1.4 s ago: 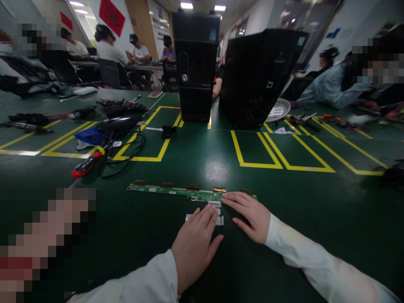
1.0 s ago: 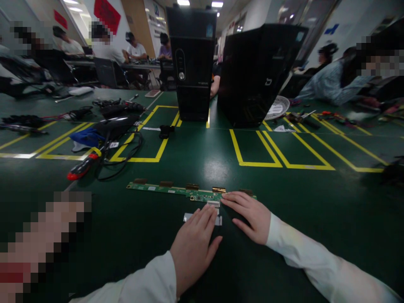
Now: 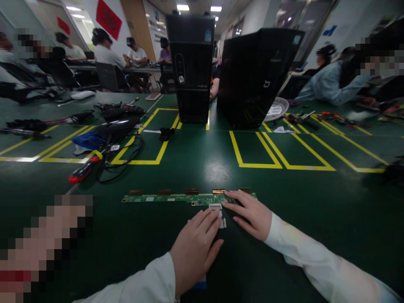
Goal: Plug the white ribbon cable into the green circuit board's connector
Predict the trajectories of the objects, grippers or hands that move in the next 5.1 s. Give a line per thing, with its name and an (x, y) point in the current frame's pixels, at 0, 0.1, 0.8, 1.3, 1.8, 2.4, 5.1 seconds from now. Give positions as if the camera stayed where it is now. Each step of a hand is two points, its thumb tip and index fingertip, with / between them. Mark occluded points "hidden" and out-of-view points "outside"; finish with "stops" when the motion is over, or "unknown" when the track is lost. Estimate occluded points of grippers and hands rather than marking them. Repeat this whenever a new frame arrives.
long green circuit board: (189, 198) (189, 198) (191, 198) (190, 199) (190, 202) (192, 204) (341, 187)
white ribbon cable: (199, 224) (199, 224) (198, 225) (200, 229) (198, 237) (199, 237) (326, 195)
left hand: (220, 240)/(223, 220) (221, 240)/(224, 219) (228, 247)/(223, 216) (219, 227)/(224, 211) (176, 239)/(181, 223) (162, 261)/(168, 235) (161, 263)/(167, 235)
right hand: (236, 217)/(223, 204) (236, 216)/(224, 205) (237, 219)/(223, 205) (234, 218)/(223, 204) (234, 216)/(224, 203) (218, 227)/(208, 208) (350, 211)/(353, 204)

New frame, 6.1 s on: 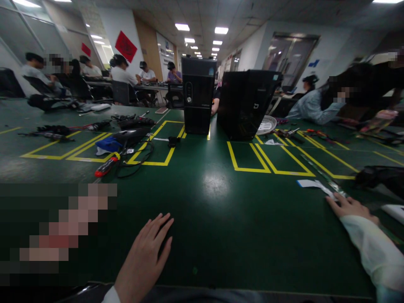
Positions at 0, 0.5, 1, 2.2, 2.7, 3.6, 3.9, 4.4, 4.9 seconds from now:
long green circuit board: (331, 183) (333, 185) (333, 185) (333, 185) (333, 185) (320, 183) (311, 183) (308, 181) (293, 181)
white ribbon cable: (315, 183) (317, 189) (286, 186) (179, 230) stops
right hand: (327, 192)/(336, 193) (329, 194)/(336, 196) (300, 193)/(297, 188) (202, 236)/(191, 220) (285, 181)/(288, 175) (308, 183)/(317, 186) (305, 183)/(312, 184) (300, 184)/(308, 182) (300, 183)/(299, 184)

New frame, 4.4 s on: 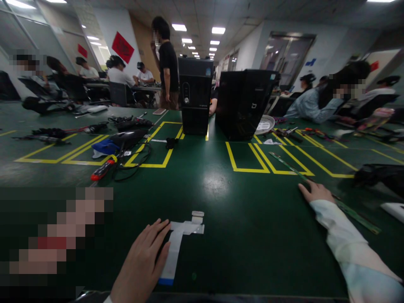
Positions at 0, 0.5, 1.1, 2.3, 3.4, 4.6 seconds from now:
long green circuit board: (308, 181) (292, 181) (291, 183) (199, 188) (190, 195) (189, 191)
white ribbon cable: (177, 234) (178, 234) (178, 234) (177, 234) (184, 227) (198, 216)
left hand: (168, 245)/(170, 225) (169, 245)/(171, 225) (169, 245)/(170, 224) (169, 245)/(172, 225) (195, 249)/(204, 226) (214, 227)/(216, 209)
right hand: (300, 184)/(308, 182) (299, 183)/(298, 183) (313, 186)/(323, 188) (237, 203)/(230, 192) (224, 210)/(215, 199) (226, 209)/(217, 197)

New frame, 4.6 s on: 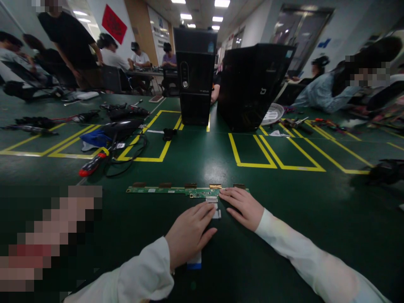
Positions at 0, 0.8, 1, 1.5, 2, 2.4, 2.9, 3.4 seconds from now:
left hand: (215, 230)/(218, 210) (216, 229)/(216, 208) (215, 226)/(217, 207) (212, 223)/(217, 207) (214, 225)/(219, 208) (208, 213)/(214, 203) (186, 192)/(190, 189) (169, 237)/(174, 222)

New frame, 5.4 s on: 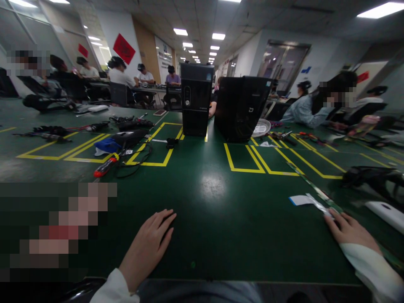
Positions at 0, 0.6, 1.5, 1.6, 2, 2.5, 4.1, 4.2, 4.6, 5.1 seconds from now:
long green circuit board: hidden (323, 187) (323, 187) (323, 187) (323, 187) (323, 187) hidden (307, 191) (282, 196) (285, 199)
white ribbon cable: hidden (314, 196) (282, 206) (271, 206) (201, 219) (177, 222) stops
left hand: (171, 229)/(177, 215) (171, 229)/(177, 214) (171, 229)/(177, 215) (171, 229)/(177, 215) (170, 228)/(176, 215) (176, 239)/(185, 224) stops

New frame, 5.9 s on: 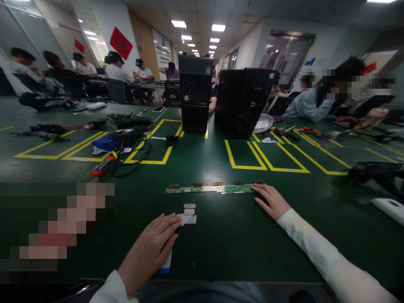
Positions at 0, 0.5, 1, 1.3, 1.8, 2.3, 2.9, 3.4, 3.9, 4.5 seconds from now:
long green circuit board: (217, 189) (192, 188) (195, 188) (196, 186) (194, 183) stops
white ribbon cable: (178, 222) (178, 222) (192, 221) (198, 218) (200, 213) (197, 212) stops
left hand: (175, 236)/(184, 223) (175, 237)/(184, 222) (193, 243)/(200, 222) (208, 234)/(212, 214) (217, 221)/(218, 207) (225, 238)/(217, 207) (226, 237)/(217, 205) (227, 237)/(218, 205) (226, 234)/(217, 206) (225, 227)/(217, 203)
right hand: (256, 198)/(252, 188) (225, 207)/(226, 192) (222, 200)/(217, 192) (223, 206)/(217, 195) (224, 204)/(217, 195) (224, 205)/(217, 195) (223, 206)/(217, 194) (223, 206)/(217, 194) (224, 207)/(217, 194) (225, 209)/(217, 195)

